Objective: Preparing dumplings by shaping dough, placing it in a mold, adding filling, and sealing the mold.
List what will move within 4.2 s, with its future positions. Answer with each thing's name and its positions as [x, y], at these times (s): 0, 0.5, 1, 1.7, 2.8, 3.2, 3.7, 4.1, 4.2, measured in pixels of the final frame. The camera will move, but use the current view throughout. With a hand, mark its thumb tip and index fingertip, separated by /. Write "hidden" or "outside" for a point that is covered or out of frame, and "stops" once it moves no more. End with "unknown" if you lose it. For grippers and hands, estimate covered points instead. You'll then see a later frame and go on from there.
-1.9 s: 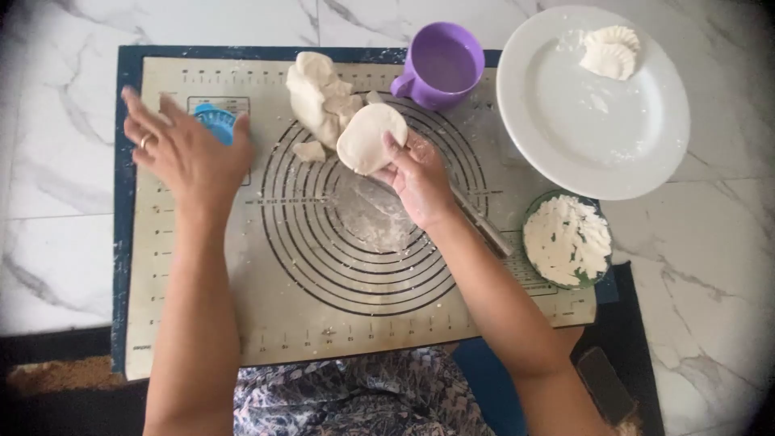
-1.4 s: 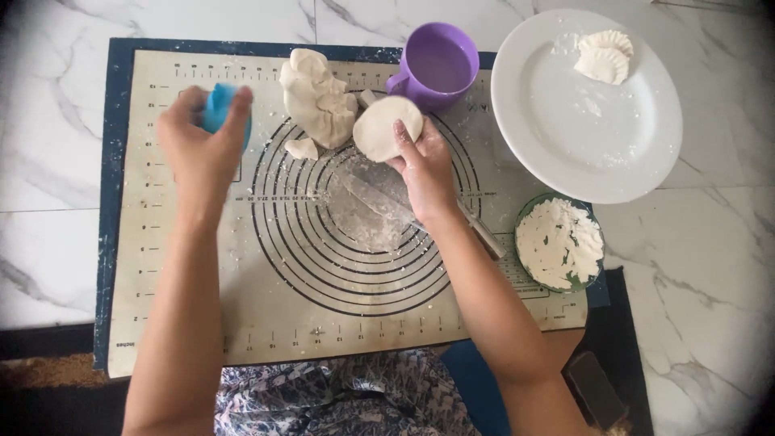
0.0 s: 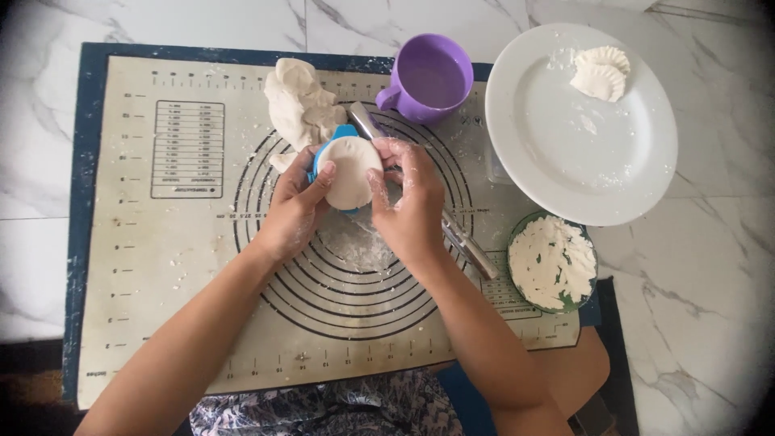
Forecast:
blue dumpling mold: [343, 167] [342, 163] [352, 161] [362, 164] [388, 210] [394, 214] [339, 182] [329, 190] [327, 189]
round dough wrapper: [349, 172] [347, 167] [354, 167] [370, 168] [397, 208] [404, 209] [350, 172] hidden hidden
left hand: [331, 163]/[340, 149] [332, 164]/[341, 145] [326, 158]/[334, 143] [312, 150]/[342, 131] [388, 233]/[380, 200] [395, 239]/[384, 208] [337, 194]/[348, 176] [326, 186]/[336, 170] [321, 181]/[334, 166]
right hand: [372, 171]/[380, 140] [367, 161]/[391, 133] [371, 159]/[378, 141] [363, 168]/[378, 145] [446, 168]/[404, 190] [445, 163]/[414, 197] [367, 181]/[359, 160] [343, 188]/[336, 179] [344, 187]/[337, 181]

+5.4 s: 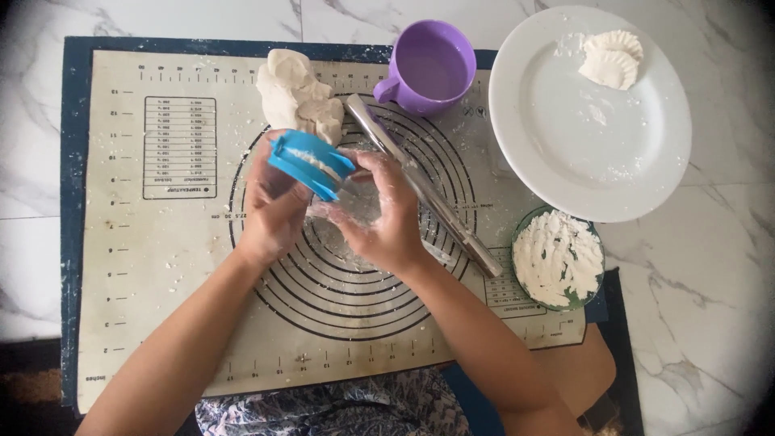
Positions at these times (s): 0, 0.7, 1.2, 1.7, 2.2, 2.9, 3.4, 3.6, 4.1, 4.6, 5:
blue dumpling mold: [311, 165] [340, 195] [358, 214] [380, 234] [381, 243] [280, 150] [273, 152] [277, 154] [287, 160] [280, 161] [286, 176]
round dough wrapper: [314, 162] [347, 194] [364, 211] hidden hidden [282, 146] [275, 147] [279, 149] [286, 152] [281, 154] [287, 174]
translucent plastic knife: [426, 246] [426, 246] [426, 246] [426, 246] [426, 246] [360, 218] [352, 177] [335, 193] [334, 194] [333, 196] [343, 197]
left hand: [311, 176]/[309, 139] [355, 211]/[341, 189] [379, 229]/[349, 212] [396, 255]/[371, 229] [395, 262]/[372, 238] [274, 166]/[281, 127] [276, 161]/[275, 137] [281, 165]/[279, 145] [302, 171]/[296, 153] [291, 175]/[287, 153] [304, 183]/[285, 161]
right hand: [317, 209]/[343, 154] [385, 178]/[358, 162] [425, 167]/[376, 184] [436, 172]/[396, 206] [418, 174]/[396, 211] [370, 231]/[368, 211] [372, 199]/[362, 177] [346, 210]/[345, 202] [341, 208]/[339, 202] [336, 207]/[338, 208] [350, 219]/[341, 201]

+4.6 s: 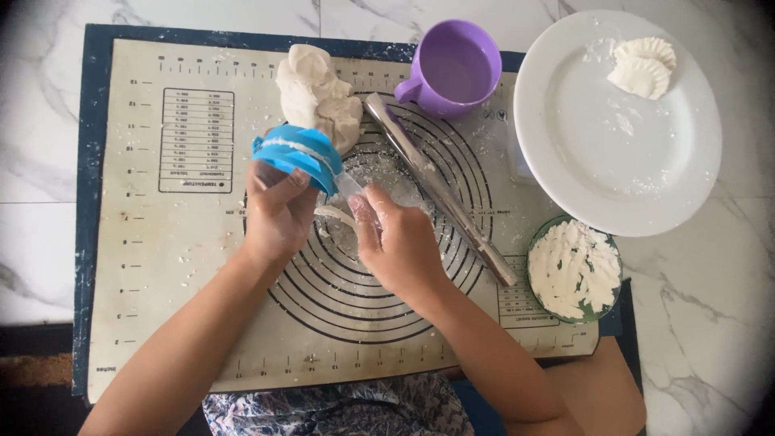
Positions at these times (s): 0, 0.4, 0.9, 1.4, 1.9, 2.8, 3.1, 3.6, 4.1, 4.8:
blue dumpling mold: [298, 155] [305, 170] [325, 180] [348, 196] [330, 162] [329, 163] [318, 166] [320, 145] [349, 167] [344, 171]
round dough wrapper: [299, 148] [306, 168] [326, 178] hidden hidden hidden hidden hidden hidden hidden
translucent plastic knife: [355, 193] [363, 194] [364, 193] [362, 201] [392, 188] [390, 192] [395, 176] [372, 203] [456, 245] [456, 245]
left hand: [308, 169]/[306, 147] [323, 178]/[304, 155] [330, 192]/[337, 164] [334, 212]/[358, 176] [319, 168]/[341, 165] [325, 177]/[348, 170] [314, 175]/[334, 152] [323, 162]/[332, 106] [369, 199]/[371, 142] [357, 210]/[362, 131]
right hand: [353, 203]/[355, 205] [367, 216]/[358, 198] [368, 202]/[364, 206] [372, 212]/[367, 211] [387, 203]/[387, 185] [366, 208]/[380, 186] [385, 185]/[395, 171] [373, 181]/[378, 170] [369, 179]/[363, 173] [363, 187]/[361, 187]

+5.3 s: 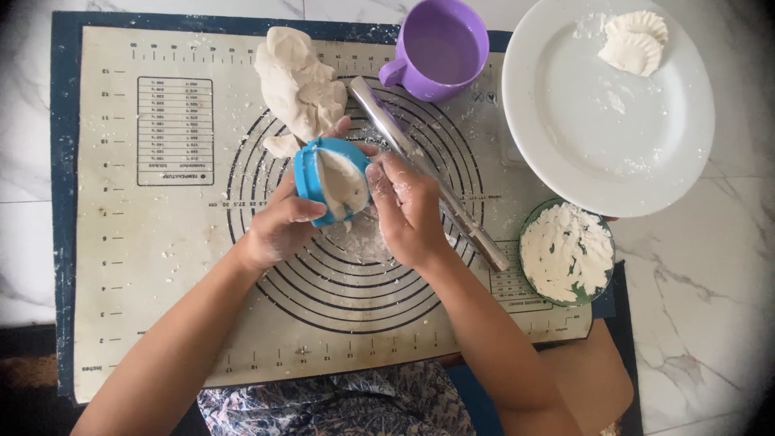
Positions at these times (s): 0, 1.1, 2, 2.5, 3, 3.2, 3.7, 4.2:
blue dumpling mold: [327, 179] [347, 158] [336, 176] [293, 139] [273, 153] [265, 155] [290, 185] [292, 182]
round dough wrapper: [341, 180] [354, 160] [340, 180] [298, 135] [280, 152] [272, 156] [312, 186] [316, 185]
translucent plastic knife: [448, 240] hidden hidden [369, 200] [373, 184] [366, 160] [338, 180] [340, 180]
left hand: [322, 220]/[350, 122] [305, 160]/[346, 133] [302, 165]/[341, 148] [241, 120]/[298, 86] [232, 141]/[267, 81] [240, 161]/[274, 102] [324, 228]/[295, 138] [325, 220]/[306, 133]
right hand: [366, 158]/[349, 176] [404, 142]/[379, 159] [388, 159]/[370, 177] [375, 209]/[385, 181] [384, 199]/[377, 183] [380, 188]/[369, 159] [355, 206]/[344, 185] [353, 200]/[346, 185]

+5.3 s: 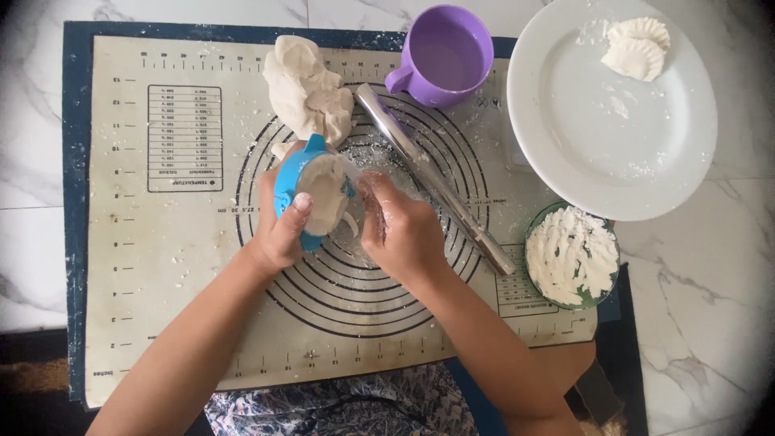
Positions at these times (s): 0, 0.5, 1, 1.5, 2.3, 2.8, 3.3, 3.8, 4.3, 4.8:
blue dumpling mold: [305, 190] [317, 190] [322, 197] [328, 198] [324, 217] [326, 219] [322, 190] [314, 182] [332, 198] [315, 177]
round dough wrapper: [323, 194] [334, 191] [338, 197] [338, 197] [335, 213] [338, 214] [330, 195] [322, 192] [339, 199] [318, 194]
translucent plastic knife: [357, 178] [364, 168] [371, 173] [372, 174] [364, 181] [361, 181] [374, 170] [371, 176] [377, 187] [363, 187]
left hand: [311, 197]/[342, 166] [332, 181]/[342, 173] [349, 186]/[355, 179] [340, 175]/[366, 181] [337, 160]/[370, 201] [327, 152]/[370, 208] [293, 173]/[363, 159] [291, 156]/[366, 166] [317, 148]/[367, 176] [258, 158]/[356, 142]
right hand: [372, 197]/[363, 180] [384, 187]/[366, 171] [397, 194]/[369, 170] [397, 193]/[366, 167] [392, 193]/[351, 176] [393, 191]/[354, 178] [387, 184]/[373, 181] [382, 186]/[373, 186] [395, 207]/[376, 195] [383, 196]/[369, 197]

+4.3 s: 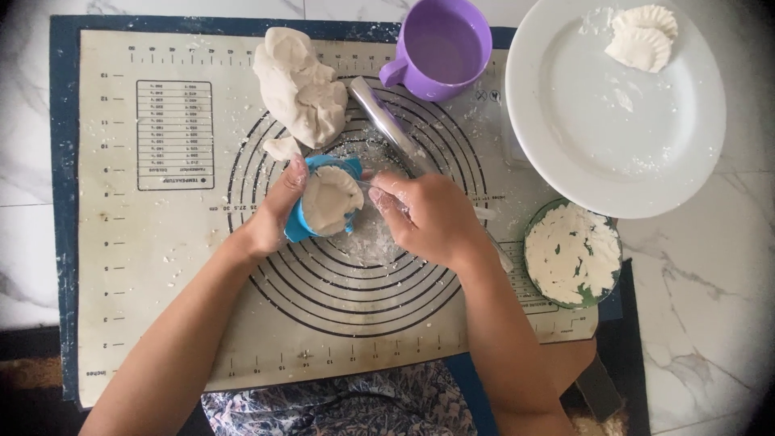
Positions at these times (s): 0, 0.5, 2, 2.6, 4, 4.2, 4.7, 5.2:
blue dumpling mold: [323, 197] [304, 177] [275, 169] [281, 173] [254, 166] [251, 167] [278, 165] [284, 169]
round dough wrapper: [331, 199] [308, 194] [278, 196] [282, 199] [256, 192] [253, 193] [280, 192] [287, 196]
translucent plastic knife: [371, 185] [355, 186] [326, 192] [334, 211] [327, 185] [324, 187] [340, 171] [343, 173]
left hand: [306, 146]/[361, 174] [244, 158]/[348, 139] [200, 178]/[297, 113] [226, 195]/[296, 154] [166, 170]/[251, 124] [166, 165]/[255, 111] [219, 148]/[301, 117] [246, 170]/[331, 129]
right hand: [389, 206]/[370, 194] [376, 196]/[362, 196] [319, 220]/[298, 185] [331, 229]/[301, 216] [344, 210]/[313, 188] [341, 209]/[307, 190] [365, 188]/[333, 161] [367, 184]/[345, 178]

